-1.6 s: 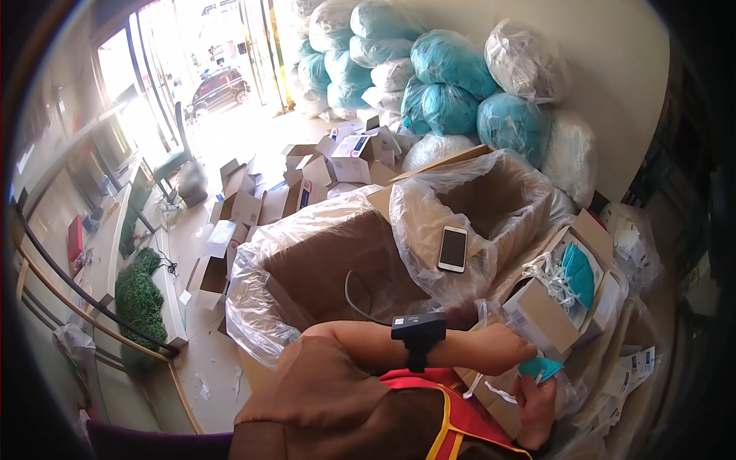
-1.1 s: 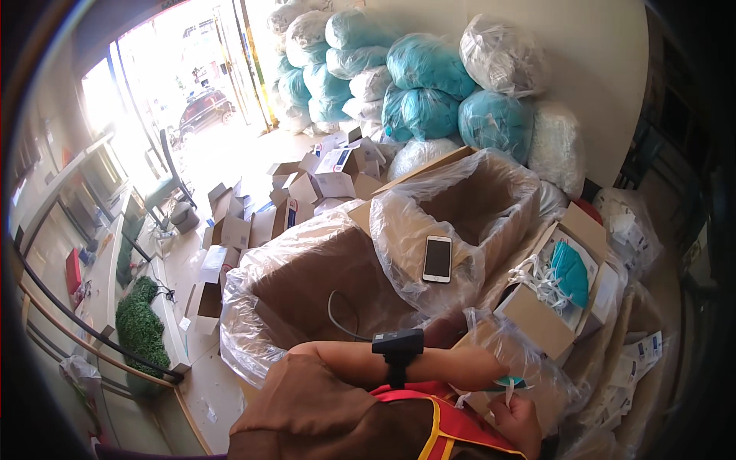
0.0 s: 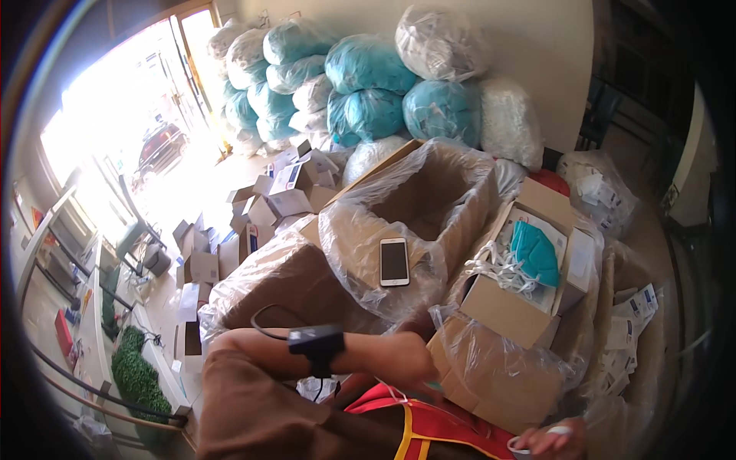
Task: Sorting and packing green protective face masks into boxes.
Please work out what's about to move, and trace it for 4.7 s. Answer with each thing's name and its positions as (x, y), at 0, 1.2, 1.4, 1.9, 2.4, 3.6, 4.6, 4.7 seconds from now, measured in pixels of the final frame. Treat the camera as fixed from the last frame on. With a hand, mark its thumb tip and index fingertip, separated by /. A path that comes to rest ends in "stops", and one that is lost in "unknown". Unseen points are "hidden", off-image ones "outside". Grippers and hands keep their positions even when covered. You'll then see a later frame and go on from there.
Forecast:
single teal face mask: (432, 388) (476, 355) (469, 361) (428, 340) (448, 185) (428, 230) stops
white elastic mask straps: (541, 437) (489, 408) (484, 404) (509, 417) (499, 399) hidden hidden hidden
left hand: (434, 412)/(420, 392) (497, 366)/(488, 371) (476, 361)/(467, 367) (440, 320)/(443, 319) (430, 197)/(435, 202) (380, 298)/(382, 281) (469, 277)/(472, 266) (477, 265)/(479, 254)
right hand: (539, 448)/(517, 459) (466, 402)/(486, 401) (473, 415)/(494, 420) (501, 423)/(498, 435) (493, 399)/(486, 408) (550, 283)/(560, 261) (525, 255)/(541, 234) (524, 252)/(534, 237)

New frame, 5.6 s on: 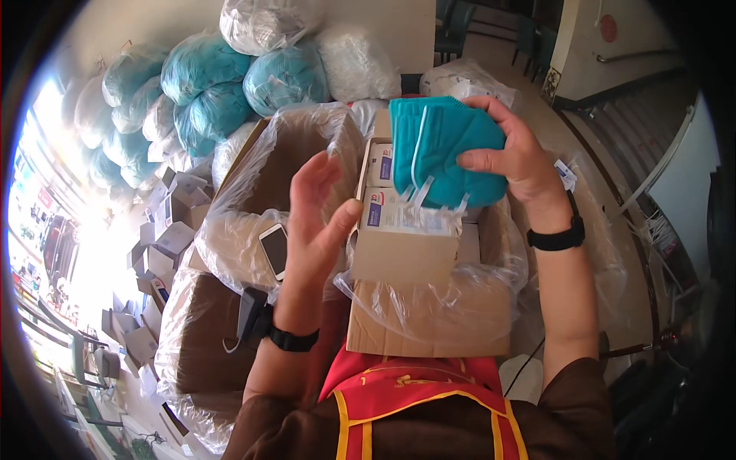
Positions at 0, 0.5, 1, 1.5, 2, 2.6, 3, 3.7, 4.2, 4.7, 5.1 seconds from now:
stack of teal face masks with white straps: (446, 153) (431, 240) (433, 209) (342, 173) (320, 171) (349, 230) (421, 373) (429, 374) (427, 371) (389, 370) (362, 353)
left hand: (357, 200)/(325, 160) (431, 284)/(428, 223) (449, 257)/(446, 229) (358, 217)/(361, 196) (289, 205)/(314, 171) (292, 254)/(356, 250) (381, 370)/(409, 350) (396, 367)/(403, 358) (393, 369)/(400, 358) (357, 375)/(368, 344) (332, 352)/(332, 331)
right hand: (465, 163)/(456, 108) (436, 262)/(426, 178) (488, 281)/(472, 166) (450, 282)/(436, 276) (454, 316)/(441, 310) (442, 315)/(436, 319) (437, 343)/(435, 332) (440, 351)/(433, 336) (453, 346)/(454, 338) (479, 381)/(497, 372) (514, 398)/(533, 386)

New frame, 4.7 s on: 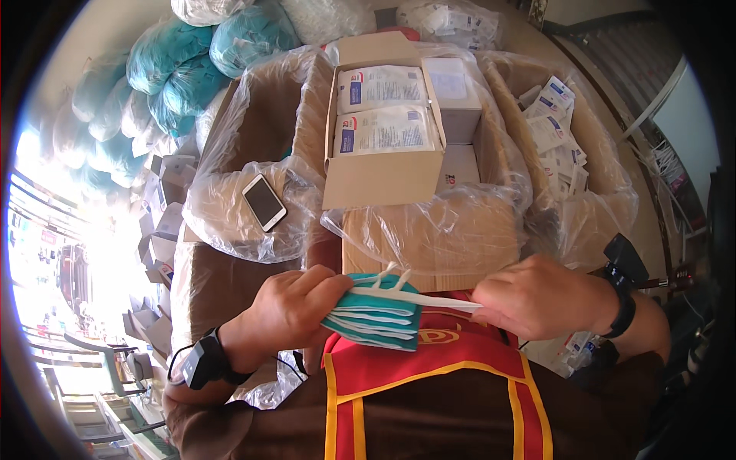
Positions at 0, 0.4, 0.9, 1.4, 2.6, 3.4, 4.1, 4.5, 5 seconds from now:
stack of teal face masks with white straps: (374, 312) (341, 293) (336, 283) (276, 232) (397, 317) (395, 298) (331, 267) (319, 240) (379, 282)
left hand: (343, 321)/(346, 283) (315, 298)/(310, 275) (312, 290)/(310, 269) (270, 267)/(265, 253) (365, 319)/(404, 321) (357, 306)/(394, 283) (299, 269)/(293, 252) (291, 257)/(293, 226) (344, 297)/(364, 287)
right hand: (479, 318)/(500, 306) (524, 338)/(545, 323) (549, 330)/(568, 319) (604, 287)/(612, 284) (425, 305)/(411, 286) (436, 280)/(439, 276) (536, 313)/(534, 316) (572, 244)/(564, 266) (445, 236)/(449, 250)

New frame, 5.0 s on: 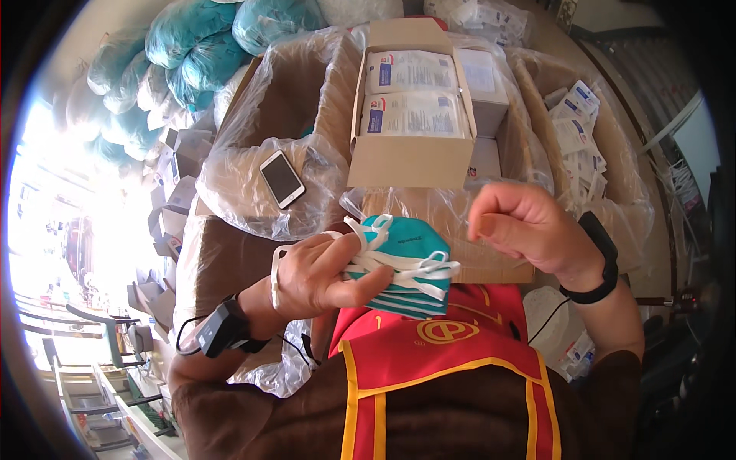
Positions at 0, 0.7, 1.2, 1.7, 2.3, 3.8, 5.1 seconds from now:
stack of teal face masks with white straps: (403, 267) (432, 304) (430, 286) (430, 280) (430, 291) (313, 102) (403, 192)
left hand: (364, 281)/(388, 271) (393, 304)/(416, 310) (386, 292)/(415, 292) (388, 291)/(417, 286) (392, 300)/(415, 303) (296, 150)/(323, 140) (338, 204)/(363, 148)
right hand: (479, 224)/(481, 240) (429, 278)/(417, 263) (456, 280)/(454, 257) (469, 276)/(465, 263) (483, 287)/(480, 274) (403, 210)/(374, 253) (471, 260)/(451, 274)

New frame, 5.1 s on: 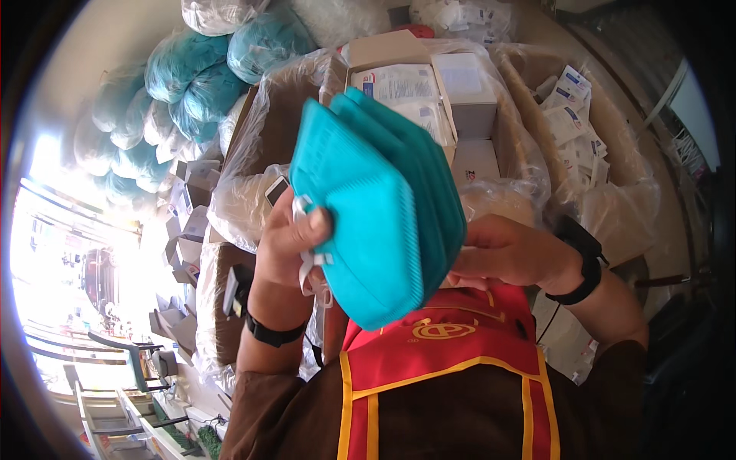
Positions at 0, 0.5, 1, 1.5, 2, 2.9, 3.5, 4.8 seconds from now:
stack of teal face masks with white straps: (376, 207) (391, 297) (315, 239) (292, 172) (359, 125) (323, 106) (321, 96) (367, 88)
left hand: (314, 223)/(339, 171) (357, 307)/(367, 267) (289, 250)/(283, 236) (238, 185)/(275, 146) (295, 136)/(337, 102) (271, 118)/(309, 84) (272, 115)/(309, 98) (313, 105)/(357, 95)
right hand: (450, 264)/(436, 279) (497, 295)/(498, 305) (555, 304)/(557, 323) (481, 205)/(477, 236) (390, 216)/(388, 264) (402, 256)/(367, 296) (407, 247)/(394, 265) (396, 257)/(386, 264)

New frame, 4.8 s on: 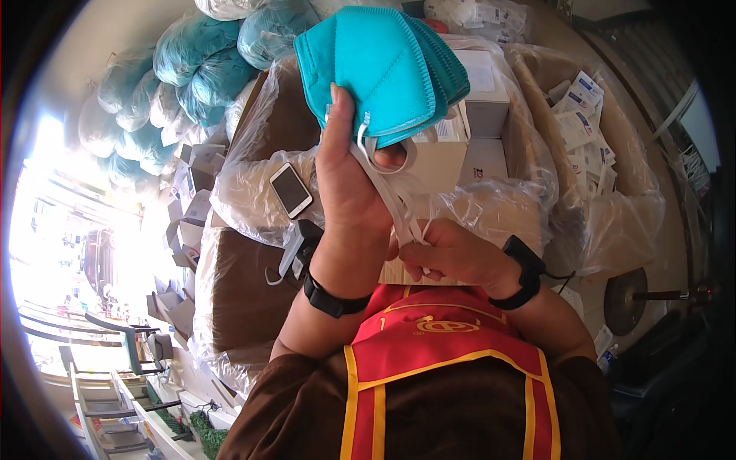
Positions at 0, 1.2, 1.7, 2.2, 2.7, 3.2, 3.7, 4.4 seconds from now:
stack of teal face masks with white straps: (379, 76) (370, 295) (339, 268) (379, 251) (434, 262) (444, 258) (425, 255) (487, 151)
left hand: (323, 90)/(369, 83) (344, 295)/(332, 279) (306, 267)/(299, 255) (370, 257)/(367, 235) (424, 269)/(421, 240) (427, 258)/(430, 230) (420, 254)/(402, 192) (357, 212)/(350, 175)
right hand: (400, 251)/(389, 257) (516, 330)/(520, 345) (548, 340)/(556, 360) (594, 303)/(588, 306) (586, 336)/(578, 335) (568, 281)/(569, 261) (446, 261)/(442, 216) (509, 135)/(495, 109)

